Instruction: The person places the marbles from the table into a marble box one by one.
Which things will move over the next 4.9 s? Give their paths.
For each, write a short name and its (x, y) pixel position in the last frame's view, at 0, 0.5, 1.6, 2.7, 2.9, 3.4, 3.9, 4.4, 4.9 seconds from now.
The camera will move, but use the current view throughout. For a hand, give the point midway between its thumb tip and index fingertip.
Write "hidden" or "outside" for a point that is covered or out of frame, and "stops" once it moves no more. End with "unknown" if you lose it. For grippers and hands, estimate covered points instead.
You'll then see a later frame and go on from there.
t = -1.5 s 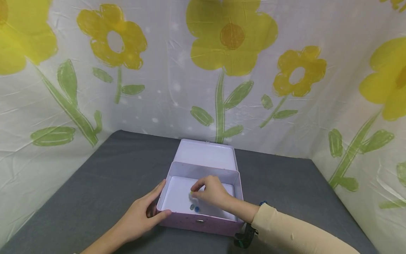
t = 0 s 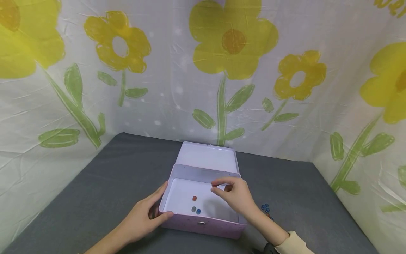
blue glass marble: hidden hidden (272, 220) hidden hidden hidden (272, 213) (273, 201) (260, 184)
right hand: (208, 187) (232, 186) (262, 200) (263, 213) (264, 216) (266, 218) (268, 211) (268, 198) (256, 182)

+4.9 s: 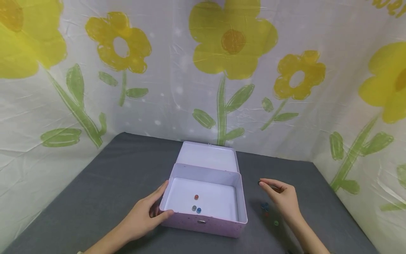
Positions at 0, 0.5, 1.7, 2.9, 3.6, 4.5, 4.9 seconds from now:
blue glass marble: (259, 183) (248, 170) (214, 164) (205, 186) (206, 193) (189, 203) (189, 203)
right hand: (256, 181) (245, 170) (212, 163) (201, 184) (202, 192) (213, 181) (232, 183)

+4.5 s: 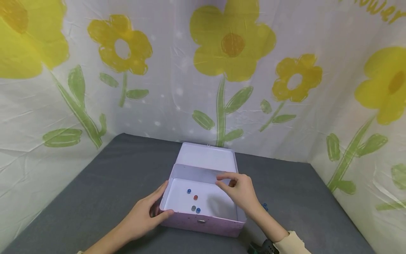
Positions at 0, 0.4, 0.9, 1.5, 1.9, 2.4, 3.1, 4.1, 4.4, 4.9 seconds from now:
green glass marble: (274, 223) (274, 223) (274, 223) (274, 223) hidden hidden (278, 217) (273, 197) (266, 186) (252, 169)
right hand: (213, 180) (231, 183) (258, 191) (264, 210) (265, 215) (268, 217) (272, 216) (268, 195) (261, 184) (248, 169)

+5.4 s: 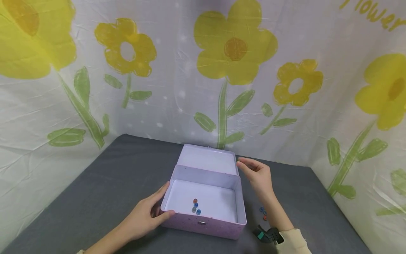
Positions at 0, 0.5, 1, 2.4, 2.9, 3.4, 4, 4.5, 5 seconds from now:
green glass marble: (238, 161) (222, 158) (209, 161) (200, 192) (202, 195) (201, 197) (193, 199) stops
right hand: (234, 160) (219, 158) (205, 161) (196, 192) (199, 197) (199, 196) (201, 189) (222, 184) (247, 187)

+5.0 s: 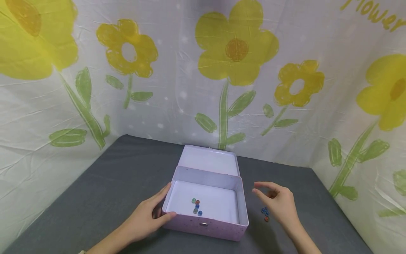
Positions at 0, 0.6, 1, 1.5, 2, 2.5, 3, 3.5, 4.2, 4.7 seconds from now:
blue glass marble: hidden hidden hidden hidden (265, 210) (264, 209) (263, 208) (263, 198) (251, 181) (238, 171)
right hand: (248, 187) (256, 202) (255, 208) (261, 207) (264, 209) (260, 208) (258, 207) (258, 197) (247, 179) (234, 171)

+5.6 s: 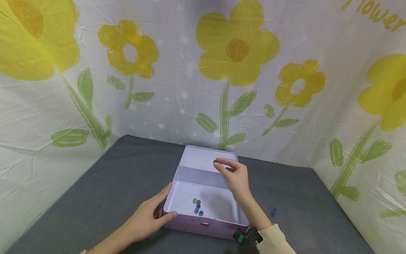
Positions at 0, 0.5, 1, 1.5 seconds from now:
blue glass marble: (215, 162) (208, 167) (203, 177) (201, 187)
right hand: (212, 162) (204, 168) (198, 178) (197, 187)

